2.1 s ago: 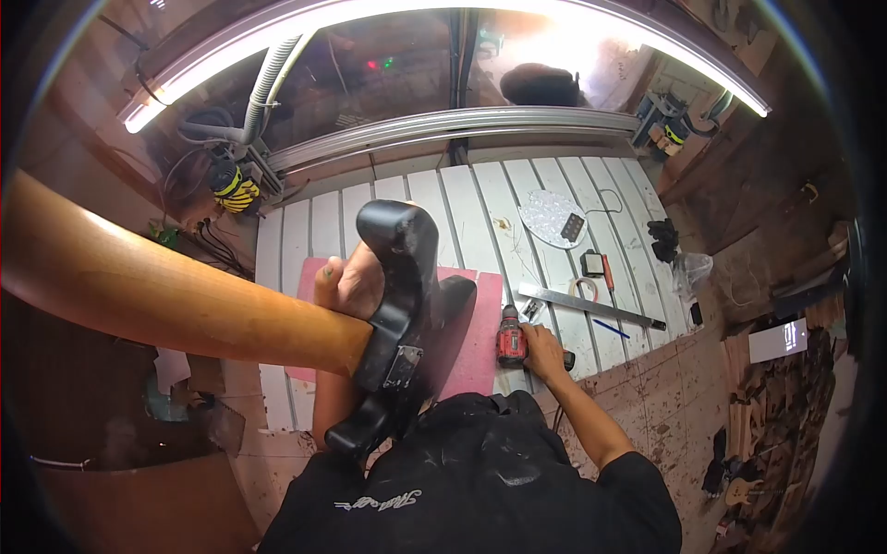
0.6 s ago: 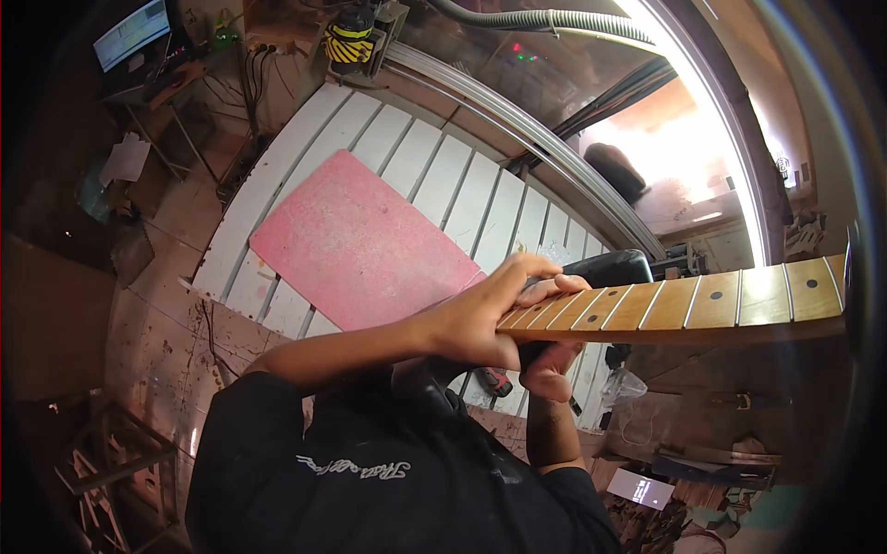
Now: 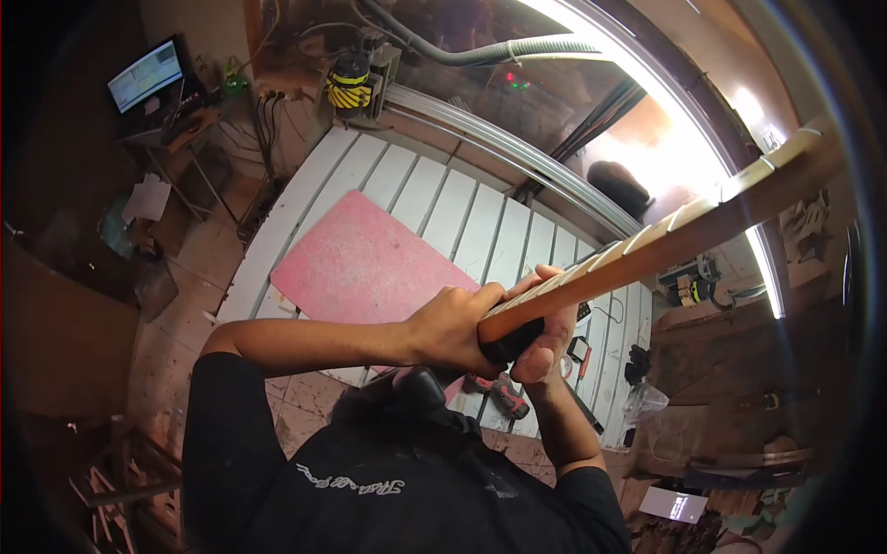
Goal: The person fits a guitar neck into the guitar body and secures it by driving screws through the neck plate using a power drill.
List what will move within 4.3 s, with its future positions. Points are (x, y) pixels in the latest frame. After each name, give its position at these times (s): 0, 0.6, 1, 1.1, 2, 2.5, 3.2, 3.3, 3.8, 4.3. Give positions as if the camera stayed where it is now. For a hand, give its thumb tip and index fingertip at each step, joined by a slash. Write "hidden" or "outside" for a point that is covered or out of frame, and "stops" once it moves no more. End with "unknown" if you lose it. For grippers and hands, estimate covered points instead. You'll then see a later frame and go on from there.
black bass guitar with maple neck: (502, 337) (491, 338) (488, 317) (490, 317) (503, 336) (504, 344) (481, 345) (472, 351) (541, 354) (519, 337)
red cordless drill: (492, 389) (492, 389) (492, 389) (492, 389) (490, 381) (486, 375) (502, 374) stops
left hand: (497, 369)/(502, 302) (487, 366)/(493, 308) (486, 353)/(507, 291) (488, 356)/(516, 287) (493, 374)/(535, 295) (494, 380)/(522, 333) (466, 385)/(507, 304) (459, 387)/(501, 306) (462, 398)/(502, 322) (458, 392)/(499, 319)
right hand: (548, 370)/(539, 266) (552, 363)/(513, 287) (558, 304)/(525, 259) (560, 307)/(531, 259) (501, 397)/(514, 368) (493, 392)/(502, 372) (546, 365)/(549, 344) (627, 352)/(607, 318) (646, 361)/(563, 336) (597, 360)/(512, 331)

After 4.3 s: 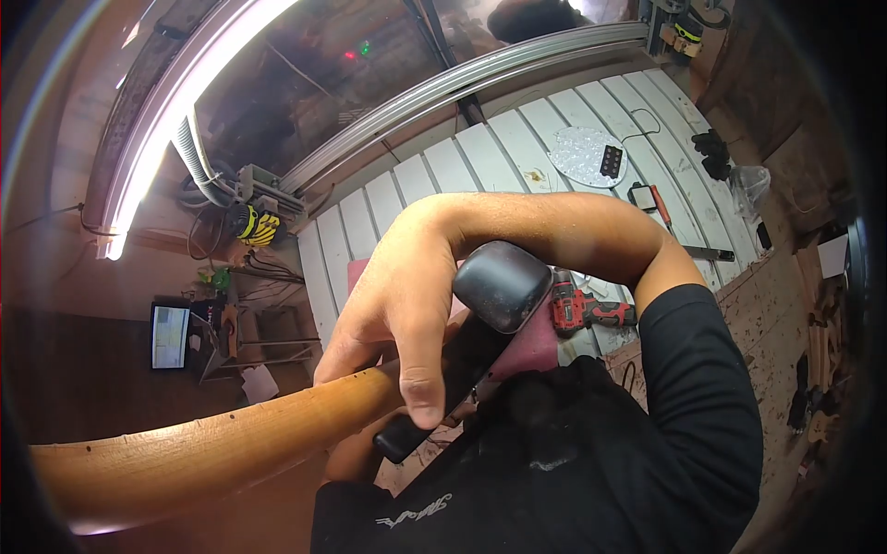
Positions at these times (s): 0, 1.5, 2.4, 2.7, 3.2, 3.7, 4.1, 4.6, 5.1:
black bass guitar with maple neck: (446, 371) (452, 370) (436, 347) (433, 346) (433, 340) (438, 350) (448, 350) (456, 347) (457, 348)
red cordless drill: (570, 307) (577, 313) (589, 441) (587, 440) (582, 429) (593, 441) (597, 439) (598, 439) (590, 446)
left hand: (470, 421)/(461, 327) (478, 409)/(450, 309) (457, 389)/(434, 290) (456, 384)/(430, 289) (454, 383)/(430, 283) (461, 385)/(436, 297) (467, 384)/(445, 294) (472, 389)/(457, 294) (473, 389)/(456, 295)
right hand: (438, 433)/(362, 432) (594, 330)/(591, 302) (563, 431)/(565, 392) (559, 430)/(562, 391) (553, 428)/(553, 388) (559, 434)/(564, 403) (558, 442)/(564, 417) stops

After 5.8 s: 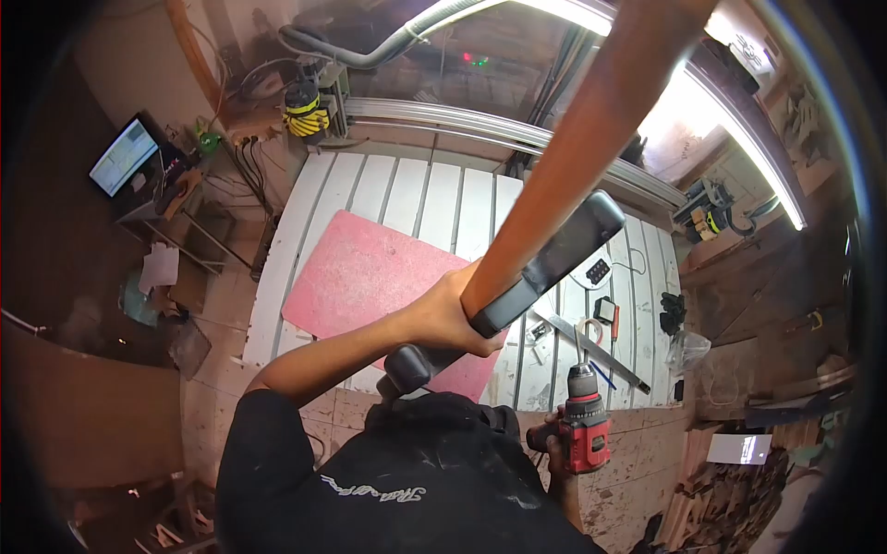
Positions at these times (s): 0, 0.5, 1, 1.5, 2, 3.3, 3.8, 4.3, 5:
black bass guitar with maple neck: (496, 307) (496, 310) (491, 302) (488, 310) (473, 298) (441, 296) (454, 302) (460, 286) (479, 293)
red cordless drill: (583, 427) (574, 421) (562, 416) (554, 397) (577, 409) (561, 393) (560, 392) (560, 389) (544, 386)
left hand: (497, 342)/(515, 275) (494, 351)/(516, 270) (490, 347)/(510, 262) (486, 355)/(504, 275) (476, 344)/(499, 256) (449, 340)/(461, 256) (458, 342)/(478, 260) (466, 329)/(483, 247) (485, 342)/(496, 254)
right hand: (542, 441)/(556, 411) (536, 424)/(567, 390) (530, 410)/(518, 370) (490, 401)/(506, 336) (542, 420)/(525, 386) (531, 402)/(540, 360) (521, 409)/(538, 364) (531, 406)/(539, 365) (542, 408)/(562, 372)

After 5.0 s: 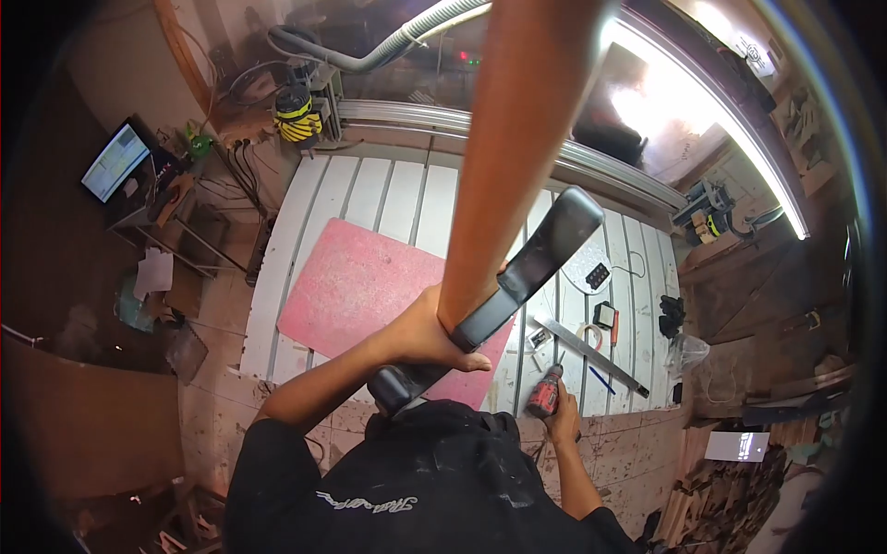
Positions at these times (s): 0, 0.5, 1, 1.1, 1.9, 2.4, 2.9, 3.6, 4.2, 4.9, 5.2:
black bass guitar with maple neck: (481, 317) (501, 320) (500, 320) (490, 326) (495, 371) (480, 403) (414, 375) (410, 346) (399, 336) (405, 334) (406, 333)
red cordless drill: (545, 397) (551, 373) stops
left hand: (488, 368)/(499, 275) (504, 371)/(516, 285) (494, 358)/(515, 279) (459, 347)/(474, 283) (396, 393)/(393, 374) (293, 325)/(278, 290) (298, 262)/(296, 245) (366, 229)/(361, 223) (380, 223)/(372, 213) (401, 289)/(376, 250) unknown
right hand: (542, 415)/(561, 380) (559, 331)/(589, 287) (484, 273)/(528, 220) (482, 275)/(528, 242) (566, 365)/(618, 337) (604, 418)/(588, 401) (501, 374)/(487, 368) (476, 368)/(459, 370) (454, 367)/(433, 365) (457, 363)/(429, 363) (459, 360)/(431, 364)

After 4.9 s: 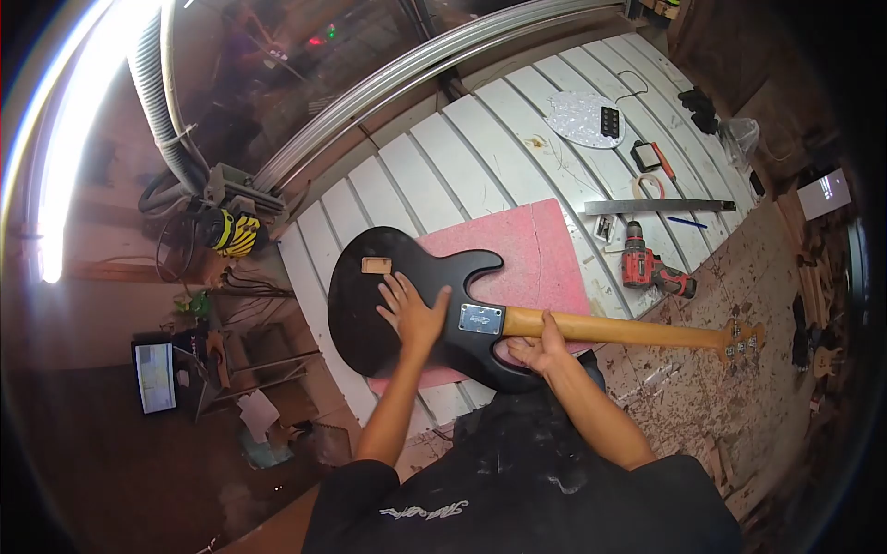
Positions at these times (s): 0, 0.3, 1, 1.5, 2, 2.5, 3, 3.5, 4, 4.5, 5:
red cordless drill: (639, 265) (639, 265) (641, 266) (641, 264) (642, 263) (651, 279) (596, 288) (556, 306) (495, 312) (474, 313) (465, 314)
right hand: (546, 308)/(522, 323) (545, 305)/(524, 324) (632, 287)/(633, 273) (655, 288)/(657, 253) (653, 286)/(653, 249) (667, 301)/(669, 272) (614, 320)/(616, 285) (577, 337)/(575, 302) (526, 341)/(512, 304) (503, 337)/(492, 305) (493, 335)/(495, 303)

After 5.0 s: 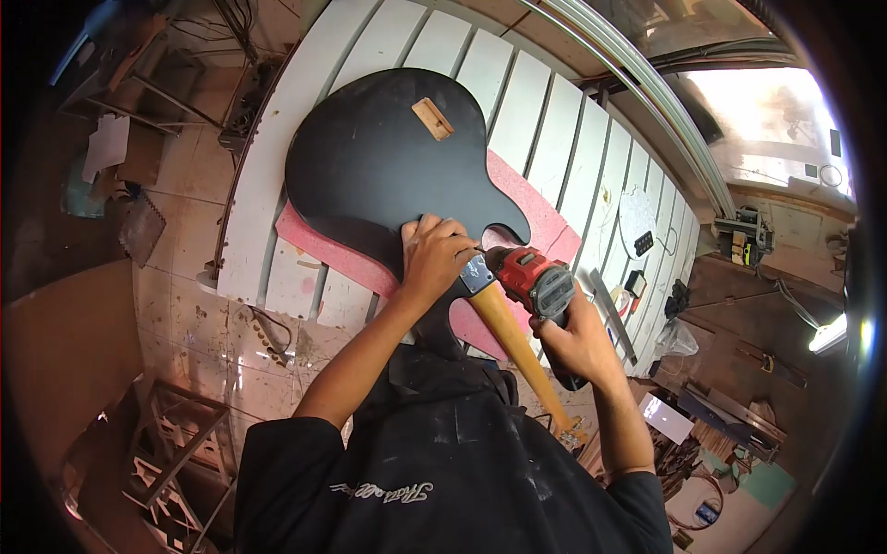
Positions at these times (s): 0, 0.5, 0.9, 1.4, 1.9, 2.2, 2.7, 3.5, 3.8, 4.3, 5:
red cordless drill: (535, 280) (526, 269) (540, 269) (539, 274) (566, 329) (594, 368) (623, 387) (624, 387) (621, 385) (623, 386) (616, 378)
long dark screw: (497, 248) (537, 245) (578, 243) hidden hidden hidden (551, 279) stops
long metal screw: hidden hidden hidden hidden hidden hidden hidden hidden hidden (587, 310) (538, 274)
left hand: (472, 251)/(474, 245) (526, 272)/(526, 219) (566, 253)/(551, 254) (509, 241)/(517, 225) (479, 247)/(475, 242) (503, 250)/(496, 245) (559, 290)/(560, 285) (587, 295)/(583, 294) (588, 302)/(583, 303) (584, 308)/(582, 306) (550, 274)/(545, 266)
right hand: (540, 321)/(550, 292) (525, 308)/(540, 305) (531, 306)/(531, 276) (511, 299)/(518, 277) (547, 361)/(551, 340) (578, 393)/(582, 373) (609, 399)/(611, 386) (612, 398)/(610, 390) (610, 397)/(609, 386) (612, 396)/(614, 383) (604, 392)/(602, 385)

